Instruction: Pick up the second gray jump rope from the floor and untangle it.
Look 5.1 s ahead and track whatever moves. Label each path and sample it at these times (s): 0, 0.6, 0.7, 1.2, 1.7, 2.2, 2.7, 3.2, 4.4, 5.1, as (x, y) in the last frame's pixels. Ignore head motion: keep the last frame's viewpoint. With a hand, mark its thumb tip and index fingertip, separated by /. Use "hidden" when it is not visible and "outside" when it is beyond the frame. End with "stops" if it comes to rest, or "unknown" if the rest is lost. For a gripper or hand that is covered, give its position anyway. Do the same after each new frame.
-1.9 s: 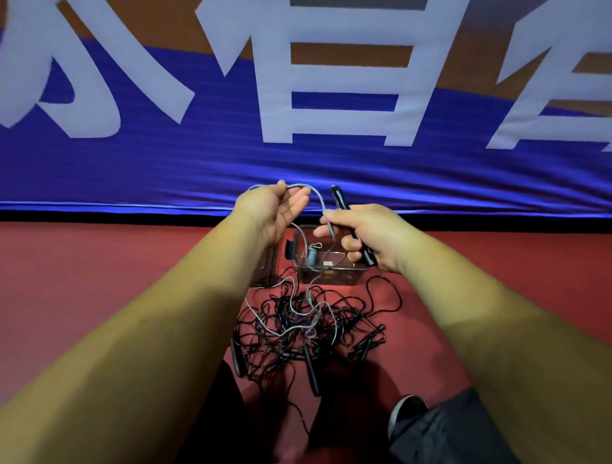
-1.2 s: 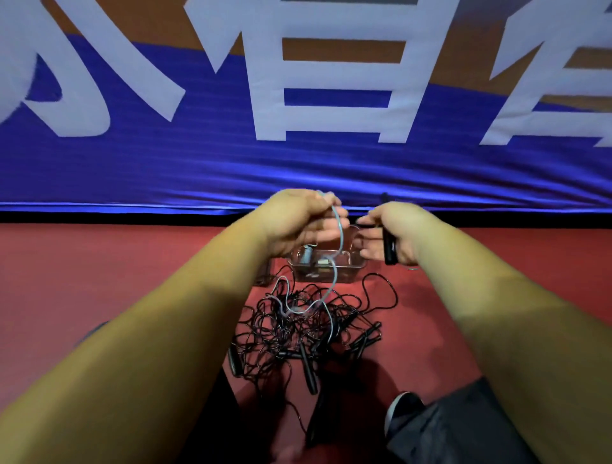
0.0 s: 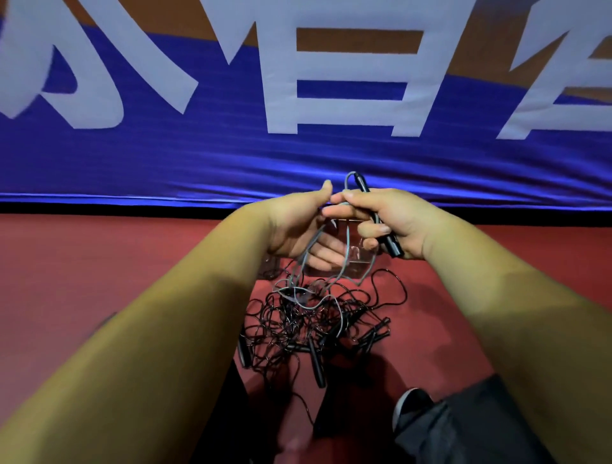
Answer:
gray jump rope with black handles: (376, 218) (383, 233) (379, 239) (390, 215) (417, 210) (373, 226) (398, 203) (402, 203) (384, 221) (376, 226)
left hand: (331, 184)/(353, 238) (292, 190)/(294, 189) (280, 189)/(284, 188) (346, 260)/(367, 248) (346, 233)/(354, 244) (286, 165)/(299, 174) (358, 299)/(365, 291) (362, 241)/(369, 248) (328, 176)/(343, 163) (352, 256)/(359, 256)
right hand: (347, 195)/(333, 203) (345, 212)/(341, 233) (342, 226)/(339, 244) (367, 193)/(352, 196) (402, 187)/(388, 190) (345, 201)/(342, 222) (392, 171)/(388, 179) (402, 169)/(384, 181) (362, 197)/(344, 214) (376, 180)/(362, 198)

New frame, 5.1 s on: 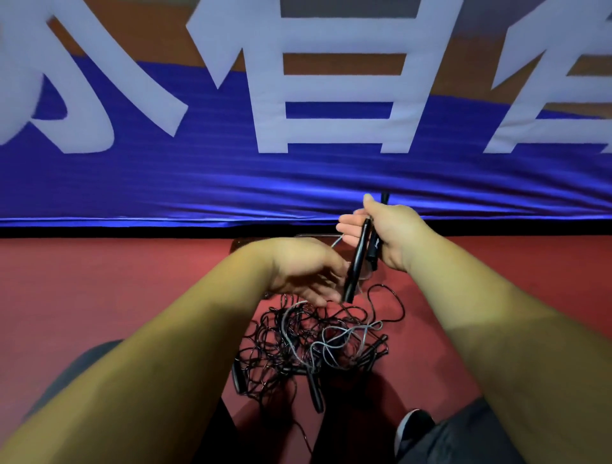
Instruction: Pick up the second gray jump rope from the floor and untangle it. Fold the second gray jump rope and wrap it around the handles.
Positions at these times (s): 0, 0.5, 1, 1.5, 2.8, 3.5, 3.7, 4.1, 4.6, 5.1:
gray jump rope with black handles: (365, 245) (357, 232) (349, 251) (331, 209) (352, 182) (368, 175) (355, 183) (348, 199) (337, 200) (340, 192)
left hand: (342, 276)/(349, 276) (356, 253)/(352, 270) (312, 223)/(322, 222) (295, 186)/(297, 196) (323, 227)/(309, 236) (328, 226)/(314, 237) (331, 206)/(324, 205) (318, 181)/(322, 188) (314, 178)/(315, 178) (316, 157)/(325, 167)
right hand: (364, 198)/(351, 216) (350, 202)/(343, 213) (311, 250)/(328, 242) (330, 219)/(339, 225) (347, 187)/(356, 203) (361, 180)/(371, 200) (347, 193)/(359, 207) (347, 212)/(355, 222) (311, 224)/(333, 218) (336, 217)/(333, 214)

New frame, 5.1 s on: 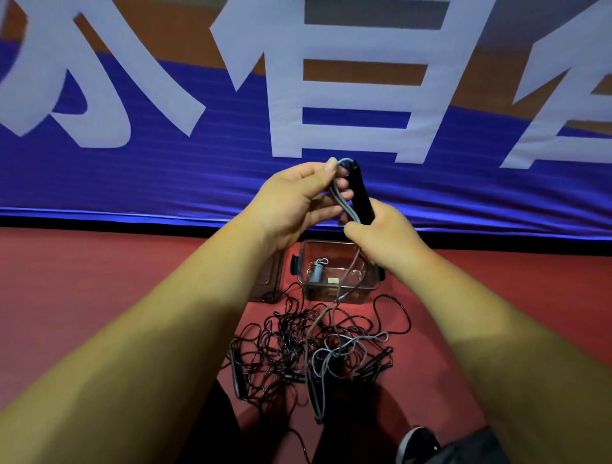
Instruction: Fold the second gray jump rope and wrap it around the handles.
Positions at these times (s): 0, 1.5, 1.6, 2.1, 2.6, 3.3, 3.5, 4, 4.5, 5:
gray jump rope with black handles: (358, 202) (380, 197) (378, 200) (348, 215) (343, 210) (330, 242) (328, 275) (361, 250) (349, 228) (355, 224)
left hand: (335, 166)/(344, 176) (357, 243)/(354, 247) (366, 202)/(356, 220) (352, 187)/(338, 204) (344, 168)/(314, 198) (327, 202)/(336, 220) (339, 216)/(347, 233) (338, 262)/(347, 241) (356, 211)/(343, 241) (359, 211)/(345, 231)
right hand: (352, 227)/(348, 224) (358, 208)/(357, 208) (353, 211)/(350, 210) (324, 240)/(337, 237) (325, 233)/(333, 235) (327, 284)/(331, 285) (354, 317)/(345, 304) (370, 267)/(367, 280) (351, 248)/(351, 240) (350, 239)/(357, 237)

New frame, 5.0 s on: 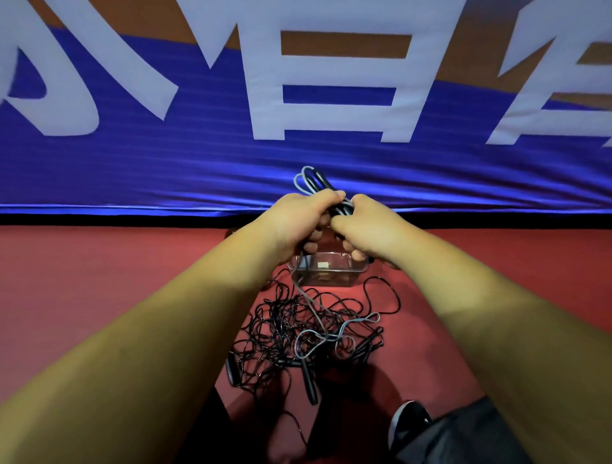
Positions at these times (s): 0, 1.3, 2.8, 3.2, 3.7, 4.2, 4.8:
gray jump rope with black handles: (340, 206) (321, 259) (343, 204) (336, 208) (337, 210) (324, 258) (361, 208)
left hand: (344, 192)/(330, 214) (310, 246)/(317, 244) (334, 245)/(320, 239) (324, 253)/(319, 253) (305, 267)/(311, 261) (313, 234)/(322, 232) (328, 253)/(326, 250)
right hand: (336, 222)/(343, 220) (341, 279)/(367, 283) (341, 187)/(346, 210) (336, 209)/(337, 213) (331, 215)/(334, 220) (337, 278)/(347, 281) (361, 217)/(365, 233)

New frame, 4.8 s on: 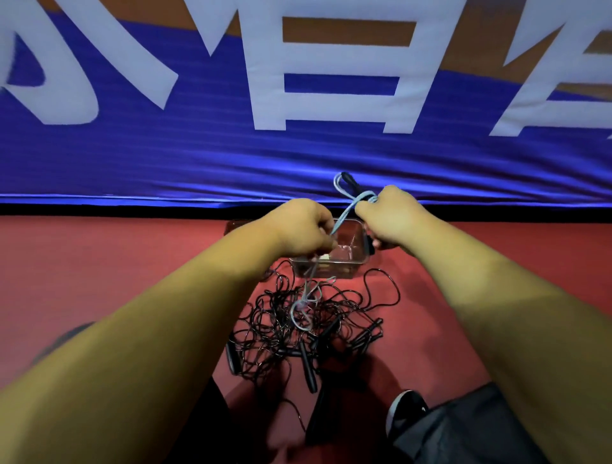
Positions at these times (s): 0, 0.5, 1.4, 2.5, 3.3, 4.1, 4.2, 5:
gray jump rope with black handles: (362, 198) (368, 181) (350, 190) (358, 196) (355, 182) (350, 190) (348, 190) (344, 255)
left hand: (329, 243)/(327, 240) (337, 224)/(346, 220) (335, 243)/(326, 247) (320, 256)/(332, 239) (338, 212)/(340, 209) (328, 222)/(321, 232) (326, 227)/(324, 240) (318, 229)/(331, 224)
right hand: (362, 207)/(366, 223) (361, 189)/(361, 201) (345, 183)/(349, 191) (354, 202)/(355, 217) (351, 187)/(352, 202) (343, 179)/(351, 193) (340, 175)/(347, 194) (339, 254)/(345, 272)

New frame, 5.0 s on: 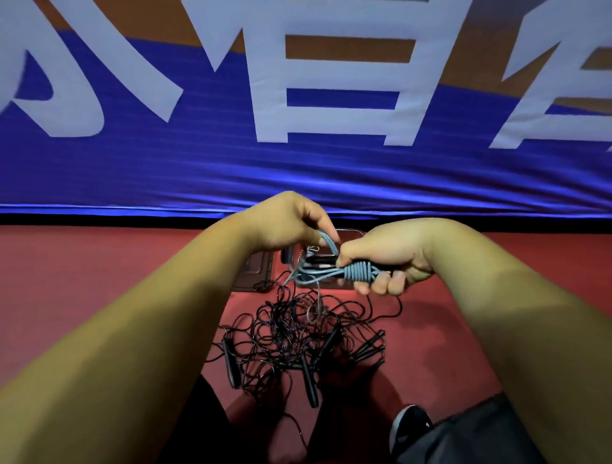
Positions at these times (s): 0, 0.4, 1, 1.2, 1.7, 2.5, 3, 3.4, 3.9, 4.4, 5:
gray jump rope with black handles: (346, 269) (355, 214) (393, 180) (388, 184) (370, 194) (350, 204) (350, 208) (351, 208) (347, 210) (348, 208) (330, 265)
left hand: (321, 243)/(334, 237) (334, 233)/(333, 226) (315, 282)/(327, 277) (307, 274)/(315, 272) (309, 275)/(315, 259) (331, 254)/(337, 246) (329, 242)/(322, 249) (328, 244)/(320, 247) (328, 218)/(331, 233) (300, 261)/(323, 257) (305, 236)/(315, 235)
right hand: (341, 268)/(347, 286) (351, 205)/(351, 218) (391, 158)/(390, 178) (386, 160)/(383, 184) (365, 175)/(368, 195) (343, 182)/(345, 201) (341, 199)/(349, 206) (342, 197)/(347, 204) (338, 200)/(340, 209) (341, 202)/(346, 206) (323, 266)/(326, 277)

